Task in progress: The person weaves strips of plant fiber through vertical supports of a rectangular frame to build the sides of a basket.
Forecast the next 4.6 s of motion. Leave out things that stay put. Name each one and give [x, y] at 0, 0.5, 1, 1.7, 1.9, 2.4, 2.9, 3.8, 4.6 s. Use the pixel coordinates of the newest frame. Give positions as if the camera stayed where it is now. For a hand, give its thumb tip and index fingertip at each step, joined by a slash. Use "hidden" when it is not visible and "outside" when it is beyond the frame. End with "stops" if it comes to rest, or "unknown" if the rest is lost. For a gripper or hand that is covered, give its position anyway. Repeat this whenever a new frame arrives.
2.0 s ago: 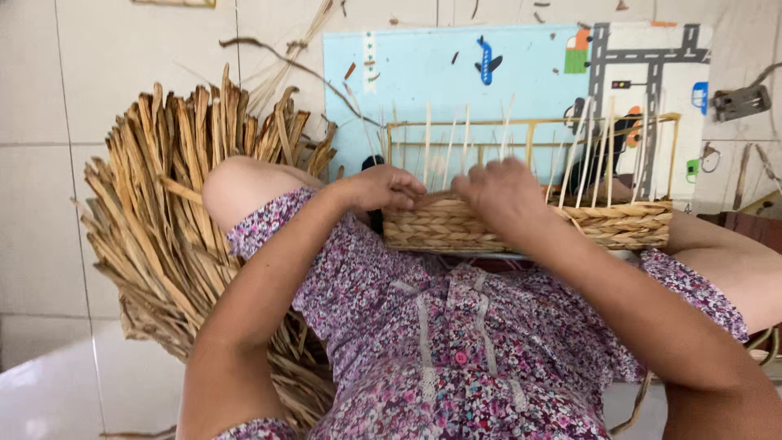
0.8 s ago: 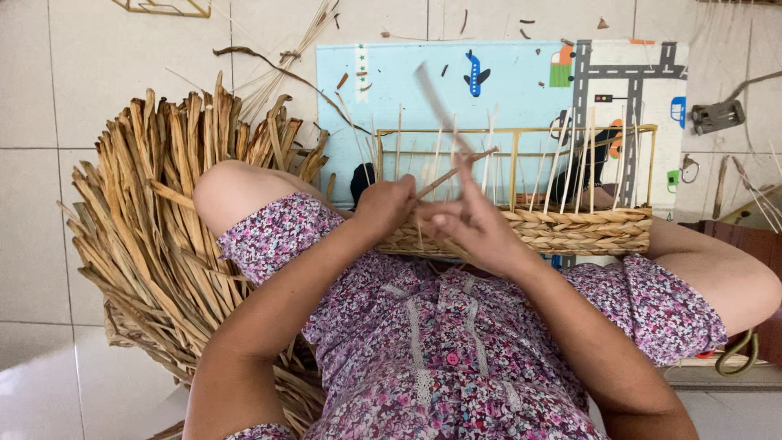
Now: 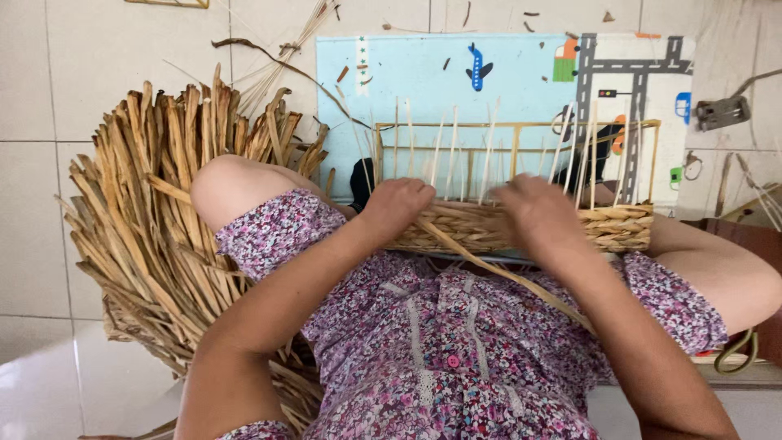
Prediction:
long dried fiber strip: [503, 273] [556, 153] [612, 262] [594, 274] [588, 262] [581, 266] [608, 322] hidden [666, 305]
short dried fiber strip: [496, 175] [528, 217] [506, 232] [479, 252] [483, 225] [496, 155] [526, 180] hidden [483, 257]
left hand: [422, 200]/[421, 195] [426, 198]/[420, 196] [431, 198]/[428, 196] [433, 201]/[433, 200] [437, 205]/[441, 203] [441, 210]/[437, 206] [443, 205]/[440, 202] [449, 211]/[452, 203] [462, 208]/[457, 212]
right hand: [485, 230]/[486, 198] [445, 203]/[442, 201] [456, 202]/[443, 204] [458, 221]/[467, 231] [458, 232]/[463, 232] [455, 213]/[455, 211] [461, 217]/[453, 224] [476, 229]/[493, 230] [483, 215]/[473, 213]

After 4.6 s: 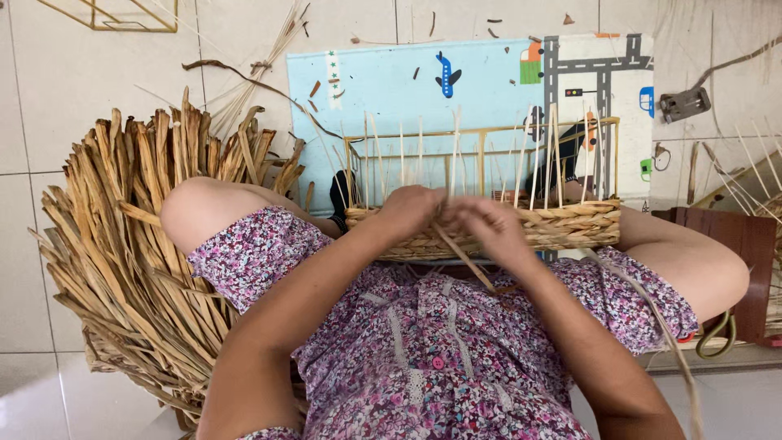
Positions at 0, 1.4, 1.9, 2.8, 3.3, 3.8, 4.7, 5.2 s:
rectangular wire-frame woven basket: [483, 203] [483, 208] [479, 204] [474, 192] [469, 191] [428, 221] [446, 211] [459, 213]
long dried fiber strip: [638, 291] [597, 297] [502, 252] [449, 205] [476, 228] [495, 247] [543, 297] [495, 273]
short dried fiber strip: [464, 259] [503, 189] hidden hidden hidden hidden hidden hidden
broad tan fiber strip: hidden hidden hidden hidden [136, 313] [101, 172] [592, 233] [615, 238]
left hand: [440, 213]/[436, 217] [449, 215]/[448, 220] [445, 214]/[444, 217] [58, 235]/[53, 239] [126, 275]/[121, 281] [322, 190]/[320, 187] [449, 202]/[449, 204] [430, 229]/[424, 230]
right hand: [461, 219]/[451, 217] [459, 210]/[462, 213] [481, 203]/[473, 200] [458, 207]/[469, 207] [456, 212]/[469, 210] [386, 224]/[384, 168] [545, 262]/[532, 230] [451, 220]/[450, 224]

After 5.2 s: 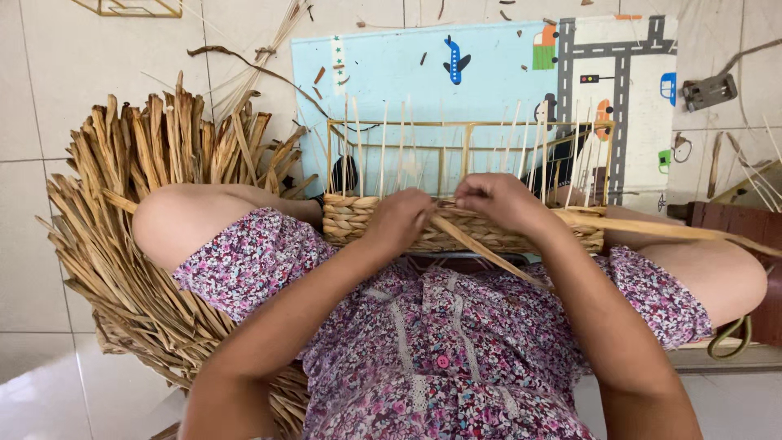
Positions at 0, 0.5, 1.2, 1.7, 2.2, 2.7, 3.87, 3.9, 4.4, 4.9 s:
long dried fiber strip: [501, 260] [472, 245] [627, 239] [598, 138] [613, 212] [597, 191] [639, 221] stops
broad tan fiber strip: [629, 226] [636, 226] [579, 102] [614, 253] [602, 259] hidden [549, 141] [549, 142] [449, 248] [383, 192]
left hand: [434, 214]/[429, 216] [431, 201]/[435, 189] [445, 207]/[438, 202] [449, 206]/[445, 209] [447, 194]/[449, 189] [459, 211]/[453, 209] [455, 206]/[454, 209] [455, 207]/[454, 209] [457, 202]/[456, 196] [460, 201]/[463, 196]
right hand: [457, 206]/[455, 210] [456, 211]/[459, 206] [450, 191]/[450, 192] [490, 196]/[482, 176] [485, 226]/[496, 217] [486, 211]/[488, 199] [475, 187]/[473, 189] [478, 193]/[477, 194] [489, 188]/[495, 183] [500, 172]/[507, 151]

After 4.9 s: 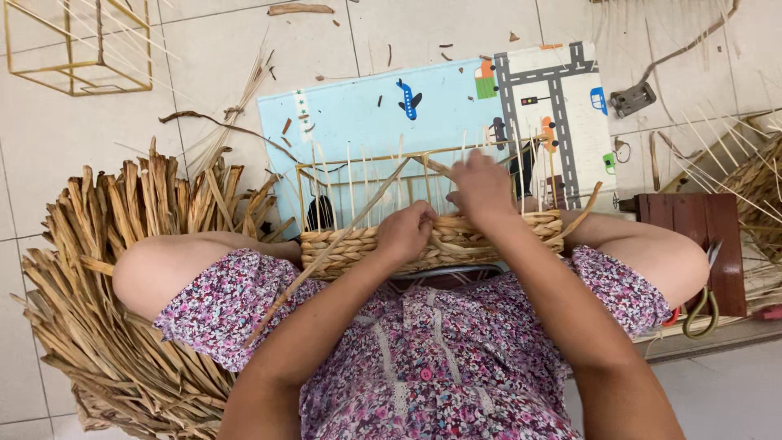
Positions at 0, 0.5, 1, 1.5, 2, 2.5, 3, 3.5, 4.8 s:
broad tan fiber strip: [354, 224] [439, 191] [611, 221] [580, 189] [494, 162] [563, 273] [598, 236] [539, 223] [485, 271]
left hand: [429, 222]/[431, 217] [435, 222]/[440, 214] [436, 237]/[437, 227] [440, 224]/[443, 222] [437, 219]/[436, 217] [436, 230]/[436, 229] [443, 226]/[438, 230] [445, 224]/[449, 218] [452, 225]/[446, 228]
right hand: [461, 190]/[464, 170] [551, 201]/[561, 197] [652, 201]/[596, 219] [520, 190]/[526, 196] [457, 219]/[459, 226] [435, 209]/[442, 202] [484, 218]/[486, 196] [469, 257]/[478, 240] [476, 225]/[475, 212]

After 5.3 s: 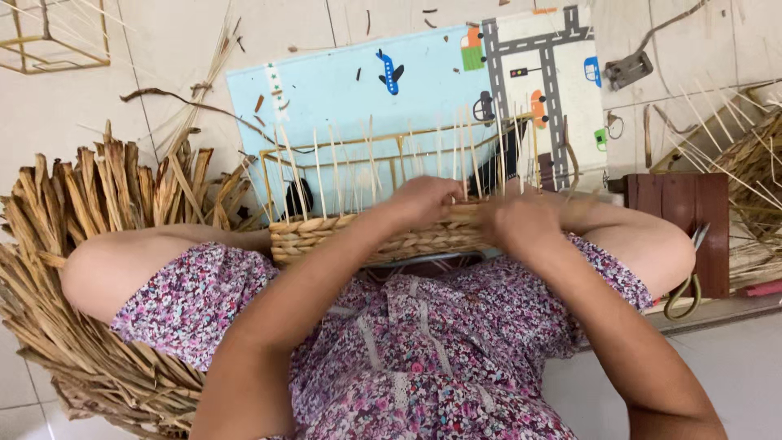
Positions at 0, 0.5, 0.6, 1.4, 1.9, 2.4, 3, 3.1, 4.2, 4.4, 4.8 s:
broad tan fiber strip: [503, 206] [529, 152] [532, 151] [493, 216] [538, 156] [499, 183] [502, 233] [497, 232] [511, 229] [511, 227] [555, 191]
left hand: [455, 210]/[453, 202] [464, 205]/[462, 208] [457, 201]/[457, 204] [459, 201]/[465, 198] [464, 207]/[458, 206] [468, 203]/[465, 204] [473, 199]/[474, 186] [476, 206]/[480, 198] [483, 204]/[478, 208] [484, 201]/[478, 208] [495, 208]/[495, 206]
right hand: [489, 221]/[494, 215] [463, 177]/[466, 184] [484, 168]/[481, 185] [502, 219]/[504, 213] [493, 199]/[500, 192] [500, 197]/[486, 206] [508, 225]/[513, 205] [516, 244]/[518, 223] [523, 198]/[516, 187] [523, 206]/[522, 195] [533, 226]/[538, 220]

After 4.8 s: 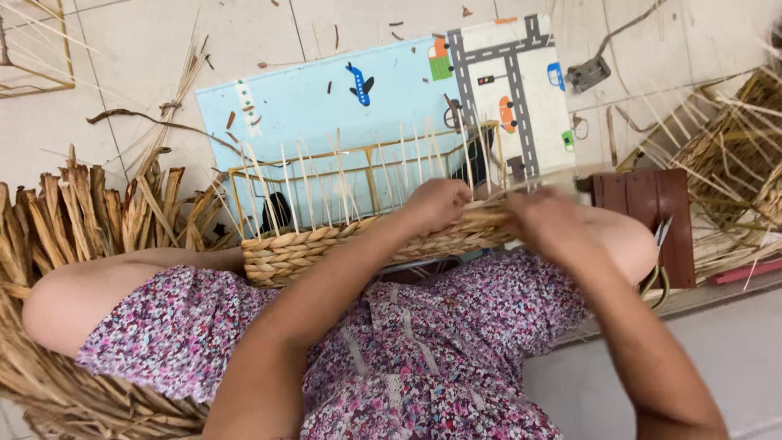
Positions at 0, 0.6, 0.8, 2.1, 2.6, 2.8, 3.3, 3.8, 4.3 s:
broad tan fiber strip: [519, 189] [529, 243] [529, 235] [576, 226] [549, 140] [551, 119] [527, 211] [577, 184] [565, 143]
left hand: [465, 211]/[465, 208] [474, 209]/[473, 210] [471, 208]/[473, 209] [469, 200]/[466, 197] [486, 202]/[486, 201] [483, 204]/[481, 203] [489, 206]/[497, 206] [501, 201]/[497, 201] [493, 198]/[489, 193]
right hand: [502, 224]/[507, 218] [541, 268]/[565, 254] [616, 267]/[603, 257] [504, 208]/[509, 201] [499, 195]/[501, 196] [493, 186]/[491, 183] [516, 203]/[517, 191] [524, 200]/[533, 192] [508, 185]/[506, 181]

